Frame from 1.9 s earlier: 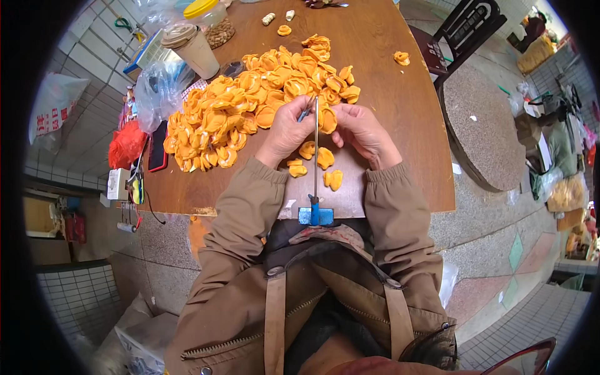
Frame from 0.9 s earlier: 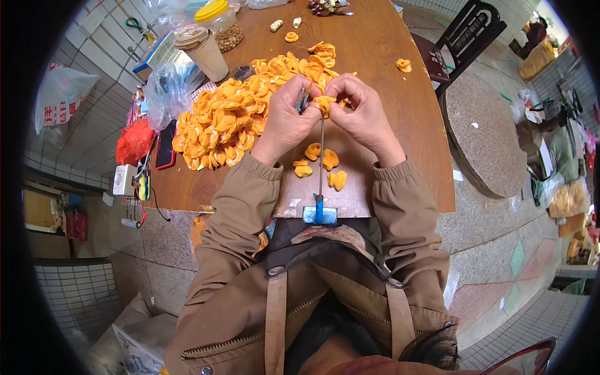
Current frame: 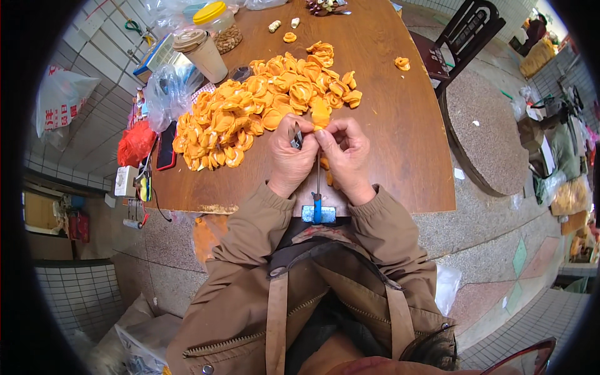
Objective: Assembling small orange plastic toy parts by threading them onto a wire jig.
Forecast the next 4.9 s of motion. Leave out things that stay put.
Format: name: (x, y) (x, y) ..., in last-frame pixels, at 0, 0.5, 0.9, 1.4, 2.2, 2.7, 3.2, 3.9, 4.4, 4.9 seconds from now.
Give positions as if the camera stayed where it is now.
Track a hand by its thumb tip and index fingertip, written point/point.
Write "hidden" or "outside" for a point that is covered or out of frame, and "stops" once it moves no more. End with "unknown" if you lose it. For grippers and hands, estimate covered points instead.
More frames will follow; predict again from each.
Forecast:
small blue-handled thread snips: (296, 137) (301, 129) (290, 115) (277, 119) (283, 137) (288, 138) (281, 130) (316, 95) (301, 86) (304, 97)
small orange petal-shaped piece: (320, 117) (322, 111) (318, 109) (298, 115) (307, 137) stops
bunch of orange petal-shaped pieces: hidden hidden hidden hidden hidden hidden hidden (364, 122) (354, 129) (351, 131)
left hand: (313, 136)/(310, 133) (315, 124)/(311, 116) (306, 119)/(306, 115) (289, 121)/(286, 119) (293, 138)/(292, 139) (296, 137)/(294, 136) (293, 129)/(293, 128) (304, 98)/(302, 95) (316, 93)/(315, 96) (324, 101)/(324, 98)
right hand: (320, 139)/(325, 136) (326, 124)/(329, 116) (331, 126)/(330, 119) (337, 138)/(334, 121) (360, 123)/(386, 88) (325, 109)/(333, 97) (353, 118)/(354, 116) (359, 106)/(360, 106) (348, 113)/(347, 110) (344, 113)/(344, 109)

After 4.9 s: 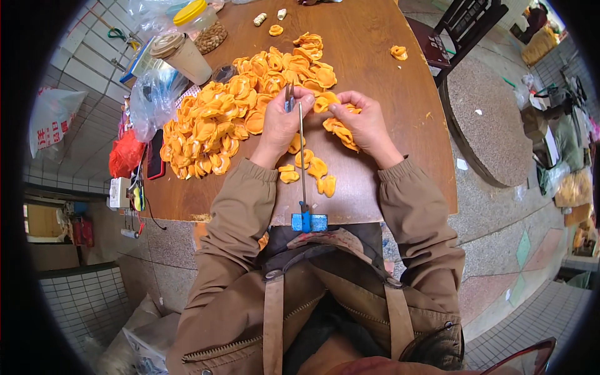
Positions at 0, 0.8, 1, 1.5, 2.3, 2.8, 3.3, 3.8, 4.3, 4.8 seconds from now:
small blue-handled thread snips: (289, 97) (304, 110) (304, 109) (319, 115) (312, 117) (332, 124) (308, 114) (317, 115) (315, 115) (311, 107)
bunch of orange petal-shaped pieces: (341, 130) (342, 132) (343, 130) (339, 141) (342, 139) (344, 142) (341, 138) (338, 138) (336, 135) (332, 141)
left hand: (310, 100)/(310, 96) (319, 112)/(317, 106) (315, 110)/(311, 107) (322, 115)/(318, 114) (329, 118)/(325, 114) (325, 125)/(326, 113) (323, 118)/(321, 118) (322, 117)/(315, 115) (321, 118)/(314, 118) (317, 118)/(314, 122)
right hand: (333, 111)/(333, 107) (334, 111)/(335, 110) (337, 110)/(340, 105) (331, 118)/(331, 116) (336, 116)/(337, 118) (337, 123)/(337, 124) (334, 113)/(334, 116) (330, 115)/(329, 114) (330, 118)/(332, 109) (331, 116)/(330, 109)

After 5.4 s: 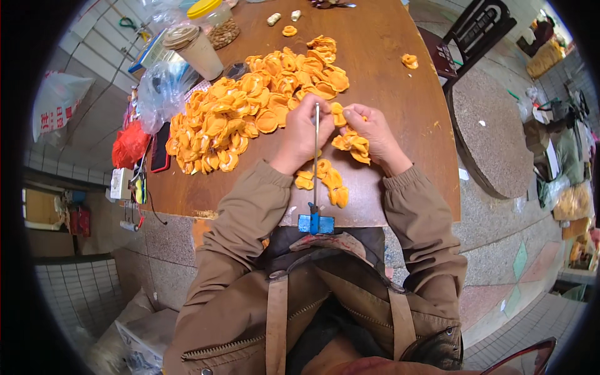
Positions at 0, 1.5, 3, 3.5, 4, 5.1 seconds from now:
small blue-handled thread snips: (317, 114) (335, 120) (304, 99) (313, 101) (295, 108) (289, 89)
bunch of orange petal-shaped pieces: (352, 144) (353, 149) (350, 144) (356, 145) (353, 140) (333, 138)
small orange petal-shaped piece: hidden hidden (330, 107) (336, 107) (334, 104) (314, 94)
left hand: (332, 120)/(332, 118) (335, 127)/(330, 124) (327, 107)/(326, 103) (327, 114)/(329, 110) (320, 104)/(316, 96) (306, 93)/(313, 90)
right hand: (346, 113)/(341, 119) (344, 124)/(343, 129) (342, 116)/(341, 118) (346, 111)/(342, 111) (351, 112)/(347, 112) (328, 106)/(326, 106)

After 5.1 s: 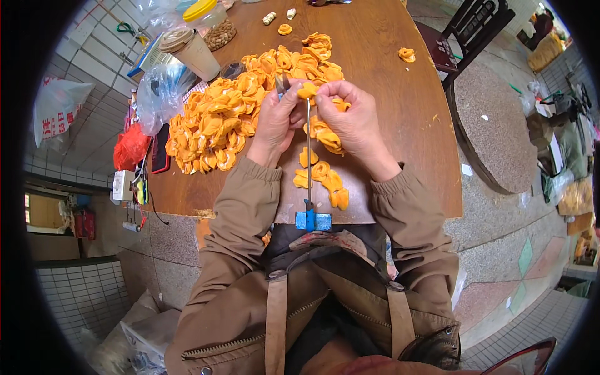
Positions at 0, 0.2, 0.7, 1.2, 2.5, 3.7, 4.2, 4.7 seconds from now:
small blue-handled thread snips: (282, 87) (275, 89) (280, 104) (291, 139) (299, 128) (293, 135) stops
bunch of orange petal-shaped pieces: (327, 134) (325, 132) (331, 142) (338, 143) (338, 146) (339, 160) stops
small orange petal-shaped piece: (307, 91) (308, 91) (318, 101) (315, 116) (321, 115) stops
left hand: (299, 90)/(306, 87) (295, 88)/(299, 82) (305, 106)/(304, 96) (308, 131)/(307, 119) (306, 131)/(308, 129) (312, 135)/(311, 125) (316, 136)/(315, 128) (315, 136)/(315, 130)
right hand: (321, 102)/(320, 102) (322, 104)/(320, 102) (328, 130)/(326, 125) (324, 138)/(325, 134) (327, 136)/(328, 127) (327, 141)/(327, 133) (333, 134)/(333, 126) (328, 142)/(328, 132)

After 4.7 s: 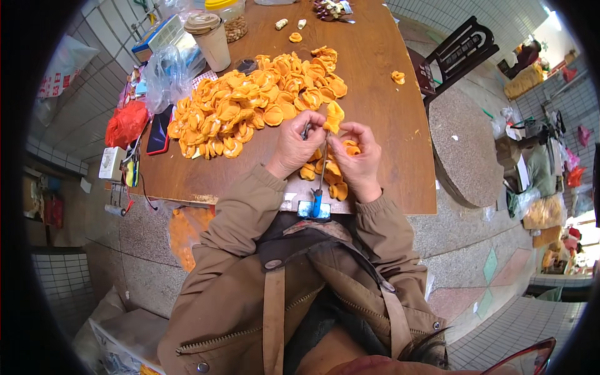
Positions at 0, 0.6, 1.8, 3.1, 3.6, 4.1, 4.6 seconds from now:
small blue-handled thread snips: (307, 129) (308, 128) (309, 115) (334, 119) (337, 111) (329, 103) (318, 100)
bunch of orange petal-shaped pieces: (347, 152) (351, 153) (349, 149) (357, 132) (353, 137) (363, 135) (358, 143)
small orange petal-shaped piece: (334, 117) (333, 116) (330, 113) (341, 146) stops
left hand: (323, 133)/(325, 127) (320, 133)/(323, 128) (329, 113)/(330, 114) (352, 127)/(350, 122) (354, 119)/(350, 119) (343, 109)/(340, 106) (335, 106)/(333, 104)
right hand: (336, 139)/(338, 130) (345, 132)/(341, 128) (339, 126)/(336, 125) (358, 106)/(355, 105) (363, 104)/(353, 111) (367, 105)/(359, 115) (352, 112)/(350, 109)

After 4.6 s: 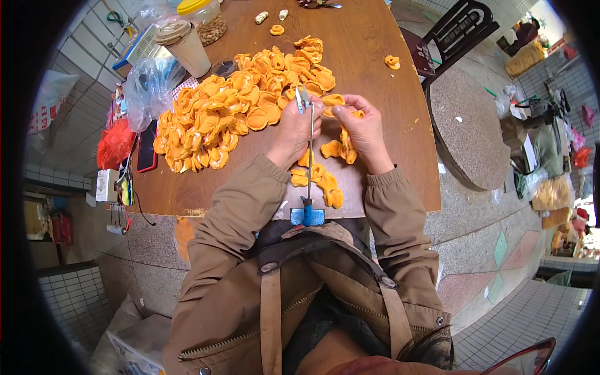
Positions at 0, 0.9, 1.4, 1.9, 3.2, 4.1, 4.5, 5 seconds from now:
small blue-handled thread snips: (302, 100) (311, 107) (295, 88) (285, 108) (278, 139) (283, 108) (285, 112) (289, 114)
bunch of orange petal-shaped pieces: (349, 142) (352, 148) (342, 134) (333, 120) (337, 147) (332, 136) (336, 142) (340, 155)
small orange petal-shaped piece: (332, 104) (330, 118) (318, 100) (307, 110) (312, 120) (310, 113) (312, 116) (311, 119)
left hand: (321, 105)/(318, 104) (329, 122)/(326, 114) (314, 104)/(311, 93) (307, 115)/(305, 105) (302, 142)/(298, 130) (302, 112)/(303, 104) (303, 125)/(303, 119) (304, 125)/(306, 118)
right hand: (339, 110)/(338, 106) (334, 121)/(334, 121) (327, 102)/(327, 103) (320, 112)/(319, 107) (319, 142)/(321, 136) (320, 122)/(321, 118) (321, 132)/(321, 123) (319, 124)/(319, 124)

